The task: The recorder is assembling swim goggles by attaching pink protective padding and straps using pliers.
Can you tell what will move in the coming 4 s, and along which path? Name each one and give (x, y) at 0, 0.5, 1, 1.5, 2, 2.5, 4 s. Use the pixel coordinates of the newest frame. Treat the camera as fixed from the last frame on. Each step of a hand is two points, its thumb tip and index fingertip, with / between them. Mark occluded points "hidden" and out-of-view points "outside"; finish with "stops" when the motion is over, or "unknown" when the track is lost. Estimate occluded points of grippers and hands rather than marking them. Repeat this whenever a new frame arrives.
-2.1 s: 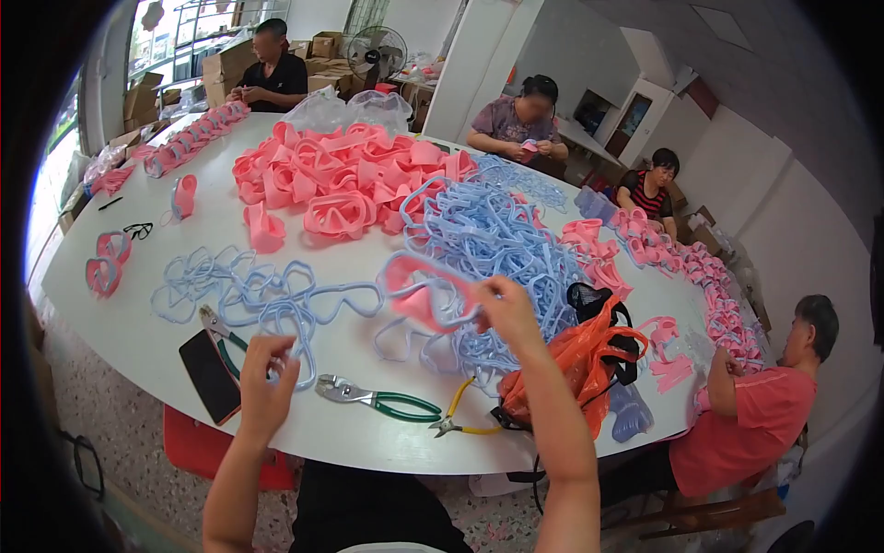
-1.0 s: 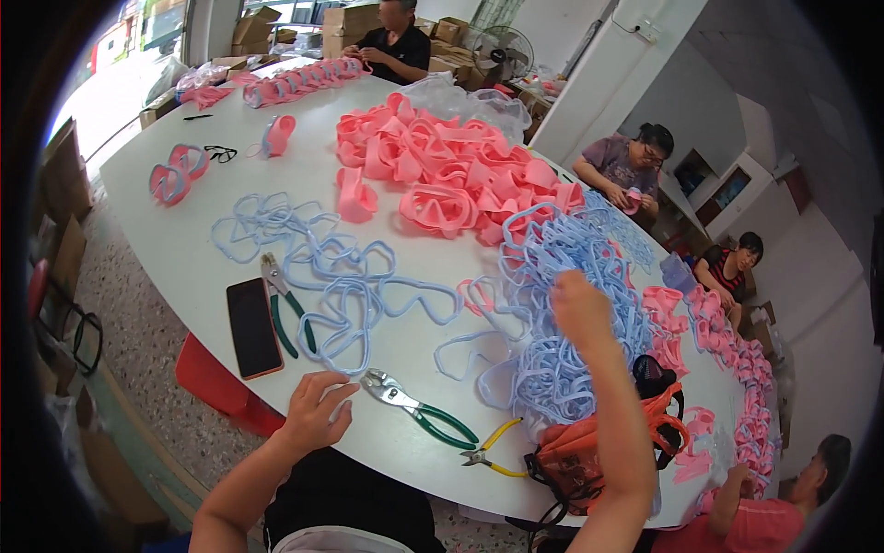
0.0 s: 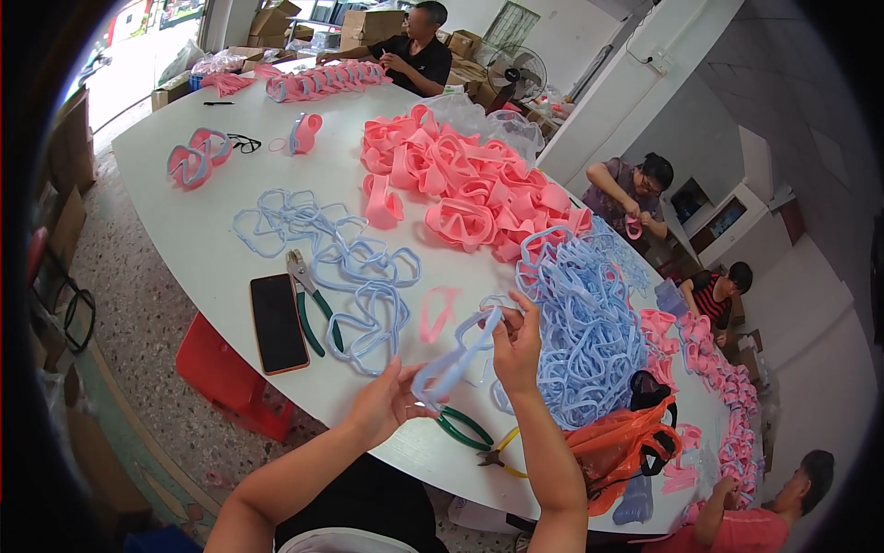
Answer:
light blue goggle frame: (457, 359) (418, 414) (381, 385) (389, 396) (382, 392) (426, 428) (431, 430)
pink silicone goggle padding: (460, 224) (460, 224) (460, 224) (454, 227) (483, 256) (488, 353) (432, 412)
small pink ring: (437, 314) (464, 296) stops
left hand: (399, 355)/(437, 367) (403, 374)/(419, 383) (344, 380)/(345, 377) (326, 369)/(352, 382) (340, 400)/(349, 386) (358, 414)/(375, 407) (395, 407)/(409, 405)
right hand: (494, 316)/(509, 295) (435, 340)/(433, 323) (481, 254)/(485, 231) (472, 222)/(476, 216) (509, 222)/(513, 223) (509, 340)/(525, 325) (452, 424)/(453, 397)

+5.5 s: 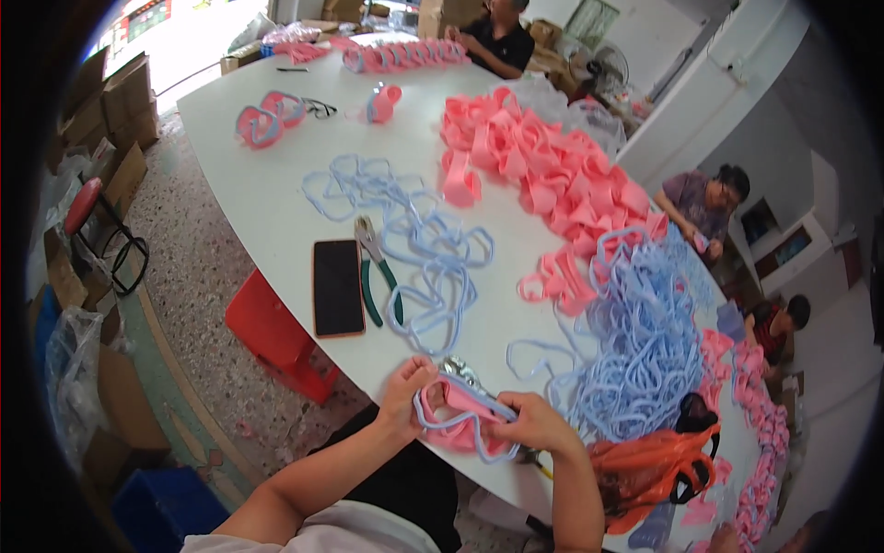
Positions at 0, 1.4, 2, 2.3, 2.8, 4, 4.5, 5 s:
light blue goggle frame: (466, 418) (482, 403) (497, 418) (499, 419) (503, 417) (514, 428) stops
pink silicone goggle padding: (463, 419) (481, 407) (497, 420) (498, 422) (501, 420) (512, 432) stops
left hand: (431, 365)/(429, 368) (438, 369)/(449, 360) (453, 375)/(465, 368) (455, 380)/(467, 370) (458, 380)/(470, 371) (474, 391)/(484, 382) stops
right hand: (492, 427)/(498, 421) (541, 426)/(538, 403) (479, 456)/(501, 413) (466, 456)/(498, 408) (461, 437)/(498, 408) (456, 437)/(479, 427) (468, 435)/(487, 421) (473, 450)/(490, 412)

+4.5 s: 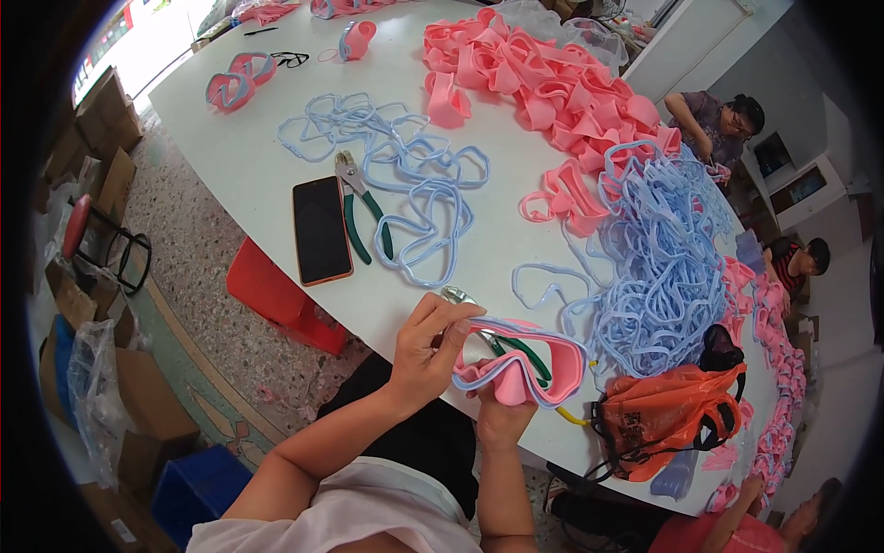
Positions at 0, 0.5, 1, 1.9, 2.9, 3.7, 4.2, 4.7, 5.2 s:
light blue goggle frame: (519, 361) (522, 356) (508, 361) (486, 360) (494, 362) (439, 319) (434, 312) (459, 316) (469, 330)
pink silicone goggle padding: (518, 365) (522, 361) (508, 362) (487, 363) (493, 365) (437, 326) (433, 322) (458, 326) (472, 338)
clear goggle lens: hidden hidden hidden hidden hidden hidden hidden (677, 459) (769, 431)
left hand: (467, 320)/(478, 309) (467, 320)/(477, 308) (467, 333)/(477, 314) (469, 362)/(474, 306) (465, 389)/(435, 350) (413, 348)/(394, 309) (405, 339)/(389, 306) (428, 343)/(408, 310) (457, 365)/(434, 318)
right hand: (473, 374)/(493, 357) (478, 391)/(496, 347) (522, 398)/(499, 339) (523, 356)/(524, 331) (554, 361)/(551, 345) (671, 364)/(686, 356) (754, 428)/(765, 421) (684, 467)/(689, 466) (755, 453)/(769, 452)

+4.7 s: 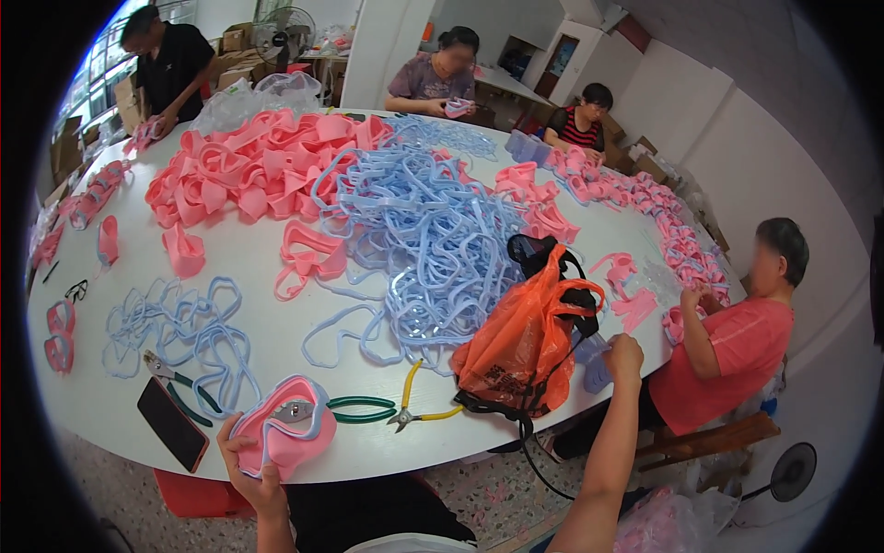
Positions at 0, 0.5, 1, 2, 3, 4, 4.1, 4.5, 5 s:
light blue goggle frame: (280, 422) (289, 427) (317, 415) (322, 433) (315, 407) (318, 396) (317, 395) (316, 382) (313, 402)
pink silicone goggle padding: (286, 429) (296, 431) (318, 415) (323, 429) (318, 412) (321, 400) (319, 400) (317, 386) (313, 405)
clear goggle lens: (595, 353) (641, 272) (310, 410) (319, 428) (310, 404) (313, 391) (313, 390) (313, 376) (308, 395)
left hand: (270, 458)/(253, 442) (303, 458)/(264, 437) (343, 439)/(280, 421) (348, 463)/(308, 464) (312, 417)/(314, 390) (292, 409)/(274, 370) (287, 408)/(268, 369) (285, 398)/(263, 362) (313, 454)/(273, 401)
right hand: (608, 352)/(612, 347) (645, 298)/(658, 286) (347, 403)/(316, 383) (338, 422)/(314, 383) (335, 399)/(333, 379) (360, 384)/(354, 354) (368, 389)/(362, 356) (366, 380)/(370, 358) (369, 392)/(361, 361)

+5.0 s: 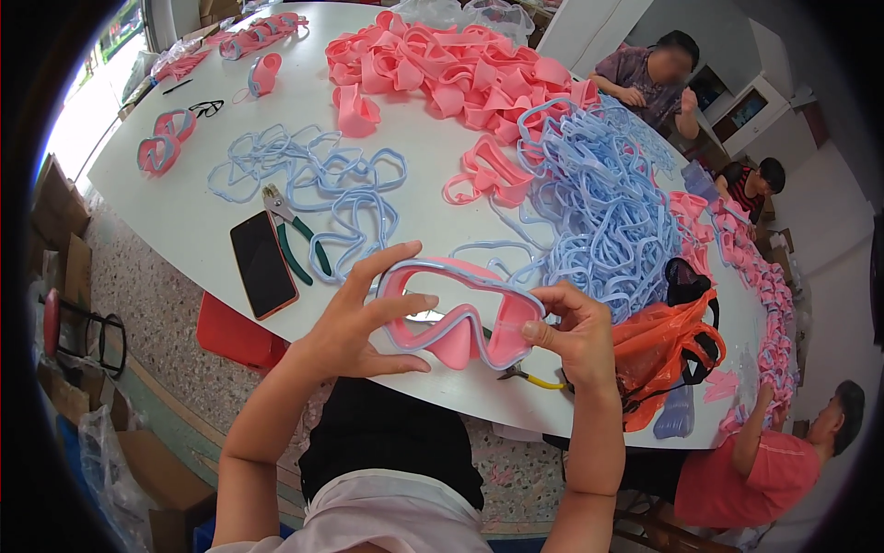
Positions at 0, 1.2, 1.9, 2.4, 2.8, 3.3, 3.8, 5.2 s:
light blue goggle frame: (460, 310) (402, 330) (360, 327) (395, 336) (408, 367) (413, 347) (418, 348) (326, 308)
pink silicone goggle padding: (459, 314) (401, 337) (361, 332) (398, 342) (407, 363) (406, 335) (414, 343) (327, 298)
clear goggle lens: (459, 301) (402, 324) (361, 321) (392, 333) (403, 364) hidden hidden hidden
light blue goggle retaining rim: (495, 257) (495, 257) (484, 263) (395, 345) (404, 373) (407, 361) (412, 356) (327, 321)
green-handled slip-joint pliers: (445, 322) (445, 322) (445, 322) (445, 322) (445, 322) (445, 322) (445, 322) (478, 265)
left hand: (425, 361)/(428, 291) (386, 361)/(373, 322) (348, 358)/(325, 317) (398, 375)/(346, 311) (403, 400)/(376, 367) (413, 388)/(402, 332) (407, 363)/(407, 337) (314, 327)/(305, 298)
right hand: (519, 328)/(524, 295) (573, 286)/(582, 265) (499, 248)/(495, 237) (432, 315)/(422, 292) (434, 354)/(415, 326) (446, 361)/(435, 329) (439, 364)/(433, 338) (516, 289)/(500, 257)

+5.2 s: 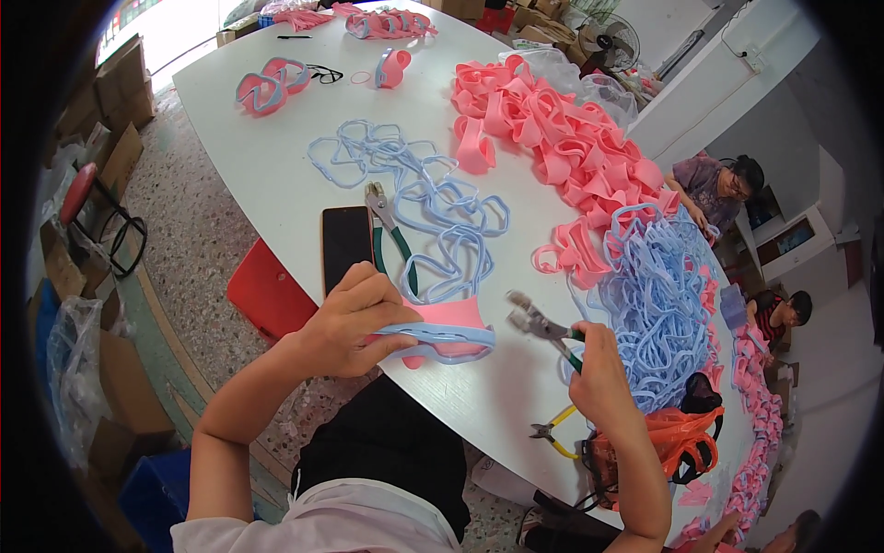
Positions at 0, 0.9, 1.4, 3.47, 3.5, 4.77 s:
light blue goggle frame: (435, 333) (450, 351) (455, 349) (464, 314) (465, 314) (459, 281)
pink silicone goggle padding: (439, 325) (454, 348) (462, 343) (467, 317) (468, 317) (461, 287)
clear goggle lens: hidden hidden hidden (474, 306) (475, 306) (457, 266)
light blue goggle retaining rim: (438, 347) (452, 362) (455, 358) (474, 322) (475, 322) (467, 283)
green-handled slip-joint pliers: (559, 336) (540, 358) (529, 356) (561, 343) (561, 342) (546, 351)
left hand: (413, 345)/(420, 318) (432, 359)/(445, 332) (442, 361)/(441, 346) (452, 296)/(475, 263) (452, 298)/(478, 264) (428, 261)/(418, 219)
right hand: (580, 366)/(580, 336) (587, 356)/(579, 339) (577, 350)/(575, 339) (599, 374)/(596, 347) (599, 374)/(597, 348) (586, 383)/(584, 346)

